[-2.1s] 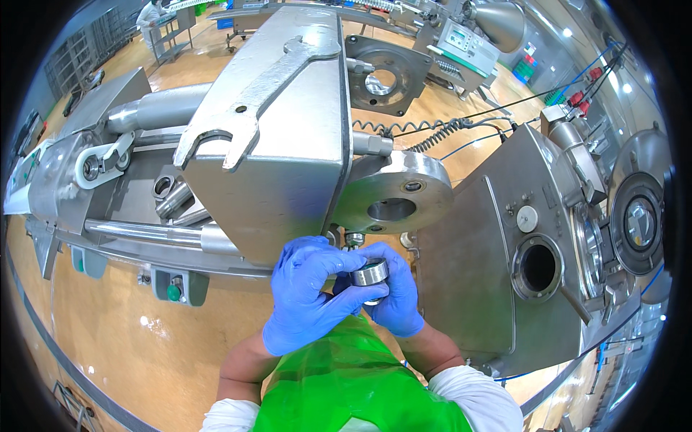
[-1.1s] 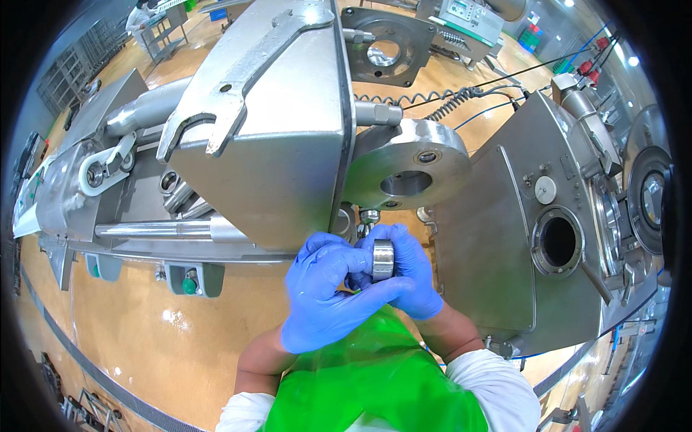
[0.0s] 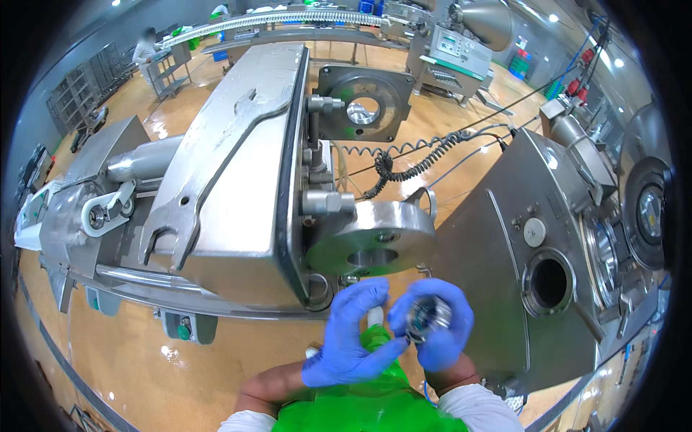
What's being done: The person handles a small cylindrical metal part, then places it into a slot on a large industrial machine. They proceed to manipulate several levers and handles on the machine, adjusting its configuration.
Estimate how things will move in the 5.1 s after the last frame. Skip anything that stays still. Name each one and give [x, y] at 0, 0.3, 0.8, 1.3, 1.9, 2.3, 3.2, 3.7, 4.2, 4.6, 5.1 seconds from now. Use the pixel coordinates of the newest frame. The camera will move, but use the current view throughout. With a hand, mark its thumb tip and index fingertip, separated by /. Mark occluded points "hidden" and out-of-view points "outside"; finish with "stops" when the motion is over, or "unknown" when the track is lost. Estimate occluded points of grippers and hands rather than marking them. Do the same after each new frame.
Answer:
wide steel ring: [388, 349] [397, 352] [443, 257] [418, 229] [426, 236] [417, 223] [427, 228] [425, 229] [440, 238] stops
steel sleeve nut: [428, 316] [433, 256] [432, 166] [302, 166] [298, 174] [298, 174] [299, 174] [293, 178] [296, 177] [297, 176] [302, 171]
left hand: [402, 340]/[380, 290] [431, 322]/[429, 299] [444, 241]/[437, 223] [416, 224]/[411, 211] [421, 221]/[416, 217] [412, 213]/[407, 201] [413, 221]/[412, 206] [412, 221]/[411, 214] [437, 239]/[423, 237] [433, 234]/[424, 233] [426, 228]/[424, 223]
right hand: [414, 324]/[398, 284] [403, 319]/[405, 296] [435, 194]/[419, 153] [313, 173]/[303, 155] [304, 181]/[302, 172] [306, 189]/[303, 164] [305, 189]/[303, 162] [303, 194]/[295, 165] [304, 186]/[299, 166] [303, 185]/[299, 165] [308, 186]/[299, 157]

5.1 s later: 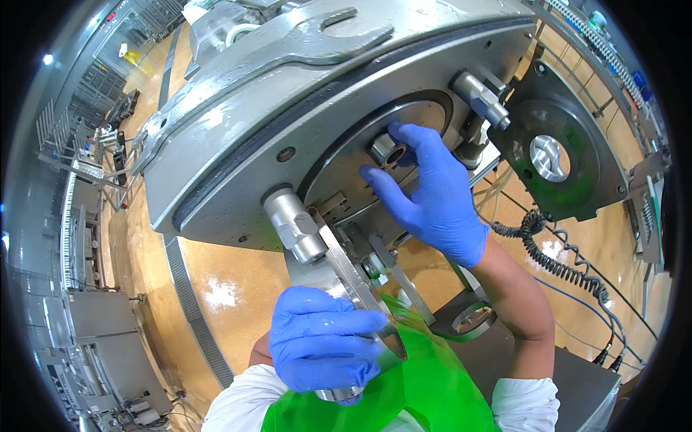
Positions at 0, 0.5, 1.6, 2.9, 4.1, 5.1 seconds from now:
wide steel ring: [341, 393] [337, 397] [330, 389] [406, 336] [394, 294] hidden
left hand: [375, 361]/[361, 363] [368, 374]/[357, 372] [353, 388]/[316, 372] [419, 321]/[426, 310] [424, 301]/[371, 277] [413, 328]/[397, 329]
right hand: [377, 172]/[396, 132] [376, 169]/[399, 131] [376, 162]/[399, 128] [368, 178]/[394, 137] [408, 309]/[391, 269] [436, 223]/[430, 196]

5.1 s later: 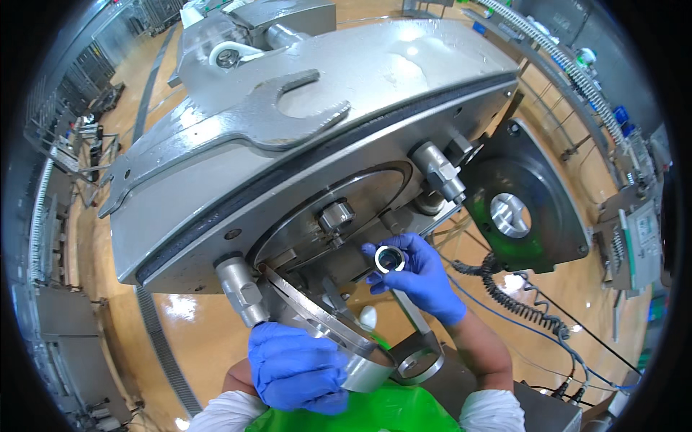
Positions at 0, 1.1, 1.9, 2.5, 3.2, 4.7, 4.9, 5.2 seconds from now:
small steel nut: [389, 259] [338, 244] [342, 242] [337, 242] [337, 242] hidden hidden hidden
round hinged steel housing: [330, 329] [330, 329] [330, 329] [323, 324] [339, 312] [344, 236] stops
left hand: [353, 378]/[336, 379] [354, 390]/[339, 387] [343, 381]/[329, 382] [376, 390]/[383, 380] [406, 362]/[413, 353] [334, 319]/[341, 317] [310, 325]/[316, 327] [283, 322]/[284, 324]
right hand: [385, 276]/[382, 248] [340, 246]/[344, 247] [331, 259]/[354, 248] [323, 260]/[352, 259] [419, 372]/[405, 311] [485, 261]/[497, 240] [571, 249]/[585, 239] [585, 202]/[576, 218]

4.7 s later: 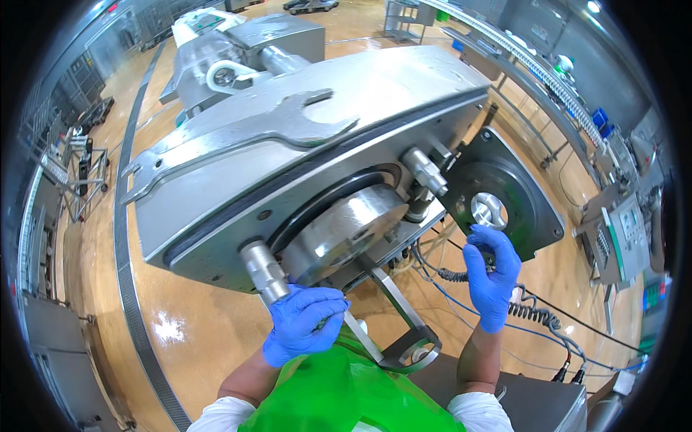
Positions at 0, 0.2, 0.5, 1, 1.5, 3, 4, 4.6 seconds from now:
hinged cover plate with center hole: [500, 200] [500, 200] [498, 198] [465, 244] [463, 224] [397, 233] [335, 249] [382, 275]
hex clamping bolt: hidden hidden hidden hidden hidden [474, 197] [438, 213] [464, 218]
left hand: [336, 312]/[343, 308] [313, 320]/[319, 320] [285, 321]/[287, 322] [346, 341]/[351, 319] [452, 314]/[446, 250] [345, 310]/[333, 303] [284, 301]/[271, 290] [317, 309]/[294, 297]
right hand: [468, 249]/[477, 229] [545, 230]/[557, 219] [557, 193]/[550, 209] [472, 288]/[488, 308] [468, 275]/[484, 286] [437, 221]/[447, 182] [408, 217]/[432, 176] [476, 194]/[454, 210]

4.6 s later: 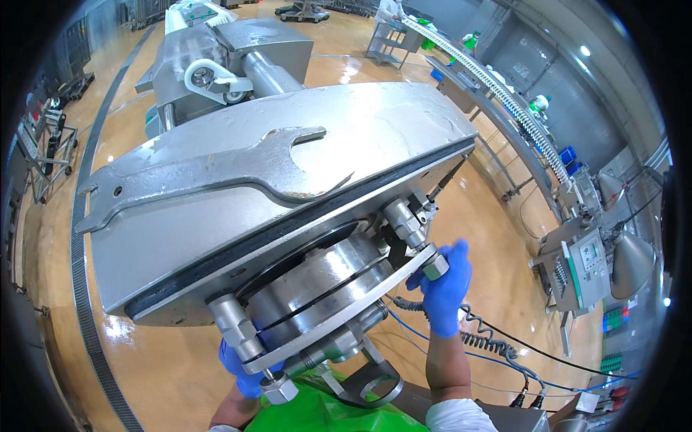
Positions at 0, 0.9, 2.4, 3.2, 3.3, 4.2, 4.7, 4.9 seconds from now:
hinged cover plate with center hole: [344, 311] [365, 321] [379, 340] [401, 339] [399, 336] [381, 320] [367, 317] [370, 322]
left hand: [278, 342]/[255, 328] [297, 345]/[271, 336] [301, 352]/[311, 346] [288, 365]/[275, 347] [286, 359]/[276, 347] [287, 353]/[272, 342] stops
right hand: [451, 245]/[424, 257] [427, 262]/[448, 268] [318, 365]/[324, 358] [303, 373]/[304, 376] [301, 371]/[305, 372] [291, 368]/[291, 360] [305, 379]/[335, 373] [295, 388]/[336, 374]

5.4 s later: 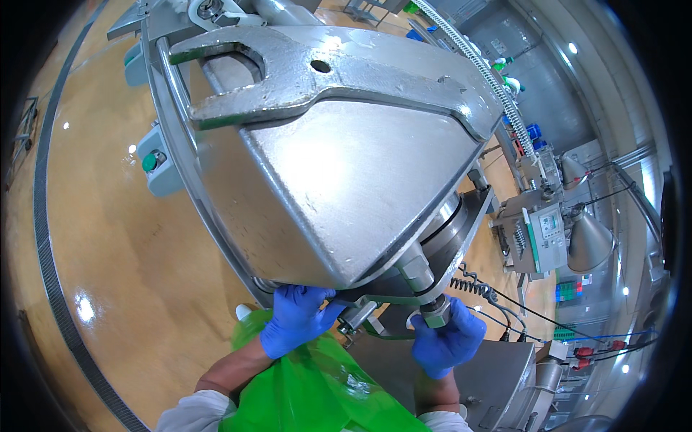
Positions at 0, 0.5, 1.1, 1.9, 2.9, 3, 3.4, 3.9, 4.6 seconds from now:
hinged cover plate with center hole: [443, 259] [442, 258] [451, 258] [435, 255] [439, 247] [436, 248] [423, 270] [405, 272] [366, 239]
hex clamping bolt: [436, 312] [435, 310] [438, 311] [429, 296] [438, 291] [426, 294] [446, 293] [468, 292] [300, 334]
left hand: [336, 302]/[329, 291] [340, 300]/[330, 287] [337, 304]/[343, 287] [358, 297]/[350, 280] [372, 289]/[356, 276] [369, 287]/[353, 276] [344, 302]/[319, 278] [343, 299]/[350, 290] [308, 323]/[302, 302]
right hand: [413, 318]/[441, 300] [465, 300]/[449, 282] [425, 322]/[431, 290] [398, 309]/[419, 278] [417, 293]/[433, 295] [437, 289]/[415, 319] [437, 281]/[446, 280] [487, 278]/[436, 287] [403, 235]/[391, 236]

